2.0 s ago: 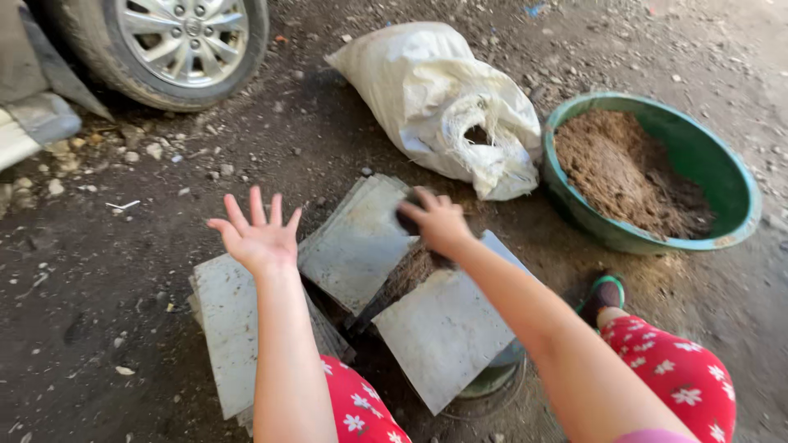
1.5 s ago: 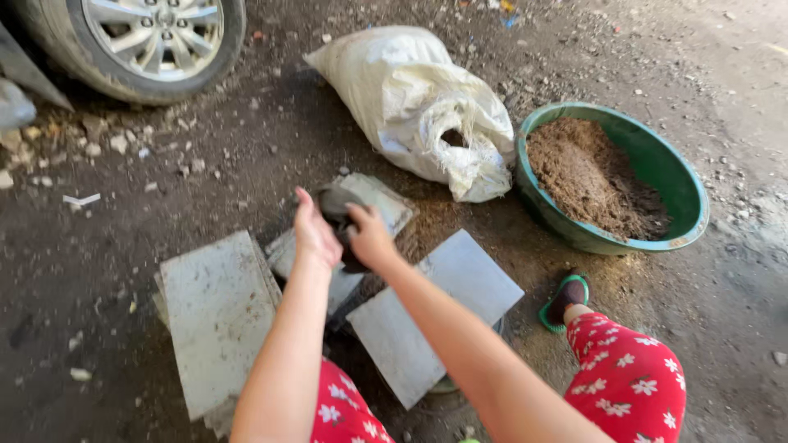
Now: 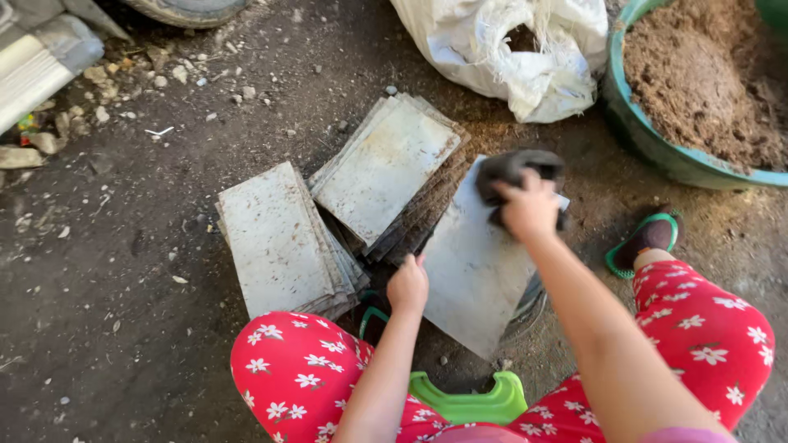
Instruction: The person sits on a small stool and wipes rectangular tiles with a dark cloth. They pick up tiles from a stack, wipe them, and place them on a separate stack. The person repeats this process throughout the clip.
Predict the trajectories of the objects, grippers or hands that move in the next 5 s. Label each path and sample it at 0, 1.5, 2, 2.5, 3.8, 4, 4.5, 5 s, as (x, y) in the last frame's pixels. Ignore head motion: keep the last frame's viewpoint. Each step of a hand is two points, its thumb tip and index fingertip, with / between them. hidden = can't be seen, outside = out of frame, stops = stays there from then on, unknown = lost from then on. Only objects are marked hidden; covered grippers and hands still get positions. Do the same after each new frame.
dark cloth: (520, 182) (489, 221) (508, 177) (600, 233) (522, 239) (531, 260) stops
thin gray rectangular tile: (486, 258) (499, 252) (479, 256) (478, 253) (395, 180) (460, 170) outside outside
left hand: (420, 257)/(412, 268) (409, 261)/(409, 262) (400, 265)/(402, 264) (399, 265)/(404, 267) (317, 252)/(325, 259) (358, 251)/(363, 241) (422, 249)/(426, 237) (377, 243)/(383, 233)
right hand: (509, 200)/(492, 182) (474, 241)/(461, 225) (491, 216)/(486, 196) (581, 234)/(582, 217) (481, 268)/(498, 232) (487, 284)/(480, 251) outside outside

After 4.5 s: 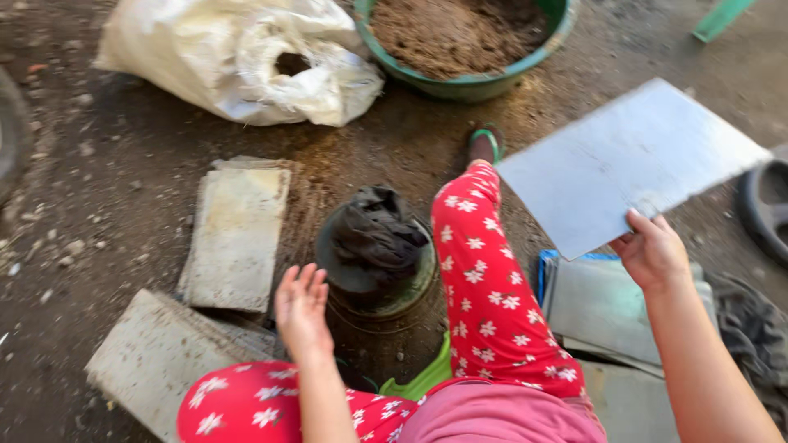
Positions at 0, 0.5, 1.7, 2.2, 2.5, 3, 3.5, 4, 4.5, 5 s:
dark cloth: (377, 235) (377, 235) (373, 227) (371, 228) (371, 232) (370, 226) (370, 218) (351, 251) (383, 206) (296, 290)
thin gray rectangular tile: (632, 166) (669, 309) hidden hidden hidden hidden hidden hidden hidden hidden
thin gray rectangular tile: (239, 239) (239, 239) (238, 235) (201, 242) (166, 217) (180, 218) (211, 227) (371, 243) (363, 247) (354, 251)
left hand: (292, 281)/(294, 268) (259, 302)/(261, 290) (252, 278)/(262, 288) (173, 272)/(178, 282) (80, 251)/(95, 261) (173, 238)/(165, 246) (70, 240)/(87, 251) (340, 318)/(348, 321) (338, 312)/(336, 310) (326, 313)/(321, 309)
right hand: (628, 216)/(627, 203) (631, 324)/(632, 318) (359, 250)/(346, 223) (357, 258)/(341, 221) (356, 259)/(339, 221) (360, 258)/(343, 223) (370, 214)/(361, 179) (353, 240)/(334, 201) (385, 220)/(362, 204) (318, 320)/(285, 323)

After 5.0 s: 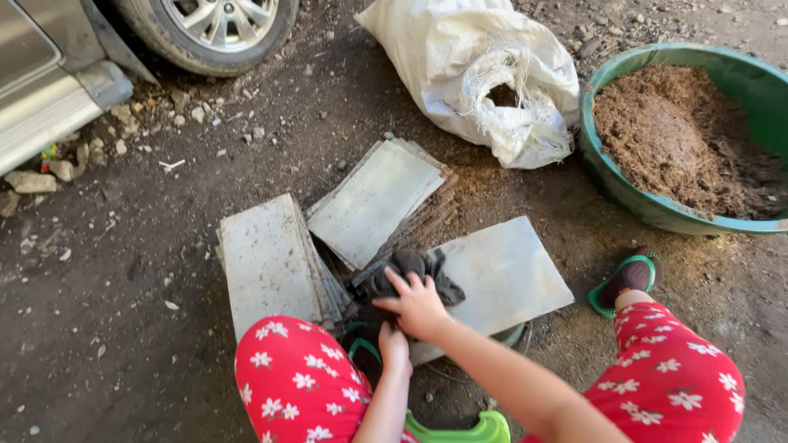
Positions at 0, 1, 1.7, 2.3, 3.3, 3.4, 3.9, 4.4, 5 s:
dark cloth: (406, 281) (576, 247) (523, 222) (531, 187) (586, 213) (583, 212) (544, 236) (454, 278) (429, 270)
thin gray rectangular tile: (478, 285) (473, 287) (517, 305) (517, 305) (487, 283) (494, 291) (483, 308) (481, 310) (464, 273)
left hand: (403, 312)/(400, 305) (432, 331)/(432, 321) (451, 239)/(465, 250) (453, 196)/(469, 205) (489, 245)/(484, 205) (482, 242)/(462, 203) (413, 282)/(380, 286) (393, 303)/(401, 306) (396, 292)/(399, 292)
right hand: (402, 316)/(377, 298) (563, 258)/(550, 225) (518, 257)/(513, 223) (523, 218)/(521, 183) (585, 230)/(590, 184) (582, 229)/(588, 184) (542, 239)/(539, 201) (442, 308)/(422, 293) (428, 305)/(402, 287)

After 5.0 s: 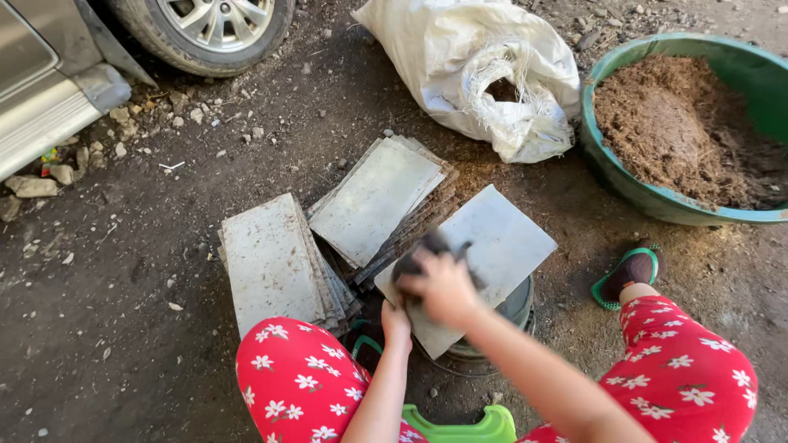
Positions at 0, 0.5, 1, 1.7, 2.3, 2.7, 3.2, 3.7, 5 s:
dark cloth: (431, 267) (545, 213) (509, 214) (533, 249) (467, 218) (572, 191) (538, 228) (594, 274) (590, 212)
thin gray rectangular tile: (467, 269) (458, 275) (448, 289) (447, 276) (442, 269) (441, 265) (443, 266) (482, 274) (467, 287)
left hand: (398, 290)/(402, 290) (406, 292)/(394, 288) (410, 308)/(391, 298) (377, 280)/(382, 279) (372, 284)/(376, 282) (365, 285)/(370, 285) (368, 278)/(372, 276) (414, 310)/(422, 307) (412, 320)/(414, 309)
right hand: (431, 303)/(404, 285) (538, 227)/(522, 200) (500, 234)/(479, 211) (529, 265)/(514, 234) (467, 238)/(444, 221) (578, 175)/(575, 143) (551, 204)/(550, 179) (610, 244)/(613, 218) (568, 214)/(558, 187)

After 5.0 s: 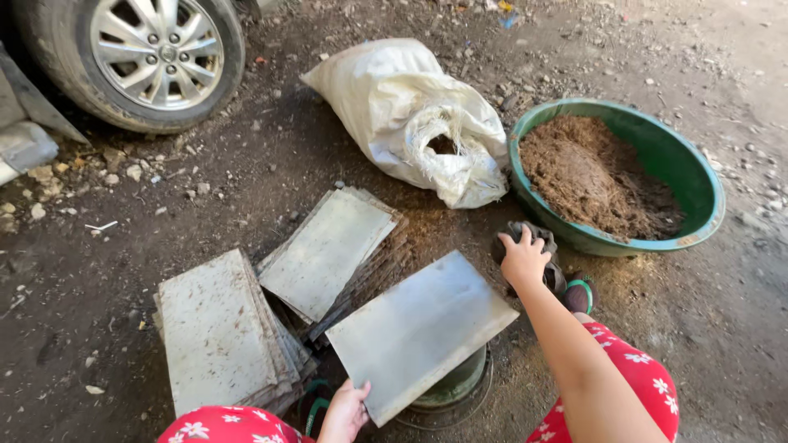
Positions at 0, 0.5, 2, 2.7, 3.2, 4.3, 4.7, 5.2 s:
dark cloth: (526, 252) (374, 314) (515, 273) (517, 266) (476, 303) (415, 280) (488, 294) (421, 288)
thin gray rectangular tile: (422, 333) (418, 333) (419, 313) (418, 312) (412, 317) (426, 328) (417, 332) (418, 327)
left hand: (370, 374)/(371, 362) (343, 363)/(344, 356) (449, 436)/(451, 429) (366, 282)/(351, 253) (381, 368)/(361, 355) (345, 350)/(357, 350) (353, 357)/(358, 360) (341, 332)/(338, 326)
right hand: (507, 256)/(496, 232) (367, 340)/(337, 329) (518, 282)/(507, 252) (512, 277)/(502, 248) (461, 317)/(443, 297) (419, 308)/(396, 287) (485, 331)/(468, 303) (427, 309)/(401, 283)

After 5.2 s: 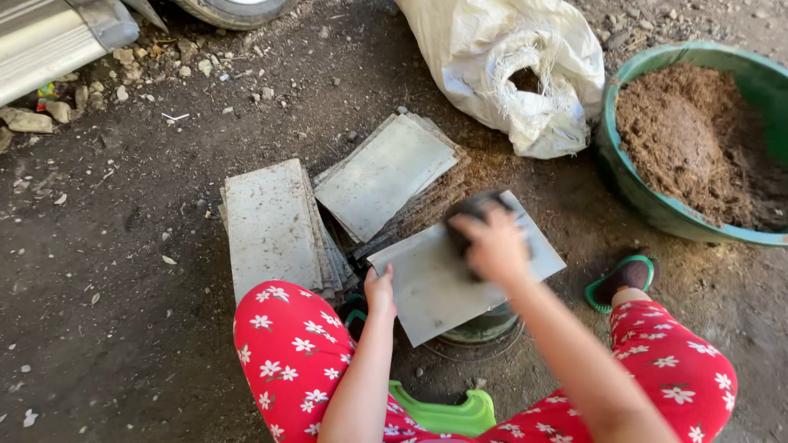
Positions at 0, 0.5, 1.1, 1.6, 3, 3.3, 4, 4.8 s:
dark cloth: (480, 229) (603, 193) (593, 197) (512, 273) (512, 273) (512, 273) (509, 264) (517, 268)
thin gray rectangular tile: (465, 267) (467, 226) (476, 229) (435, 184) hidden hidden hidden hidden
left hand: (388, 256)/(386, 250) (397, 246)/(396, 240) (400, 256)/(399, 251) (348, 253)/(343, 253) (324, 222)/(323, 209) (320, 181)/(320, 177) (371, 216)/(367, 224) (362, 218)/(353, 212)
right hand: (479, 251)/(458, 221) (605, 196)/(607, 158) (591, 187)/(587, 161) (490, 274)/(504, 240) outside (621, 302)/(637, 277) (479, 269)/(480, 246) (480, 269)/(480, 249)

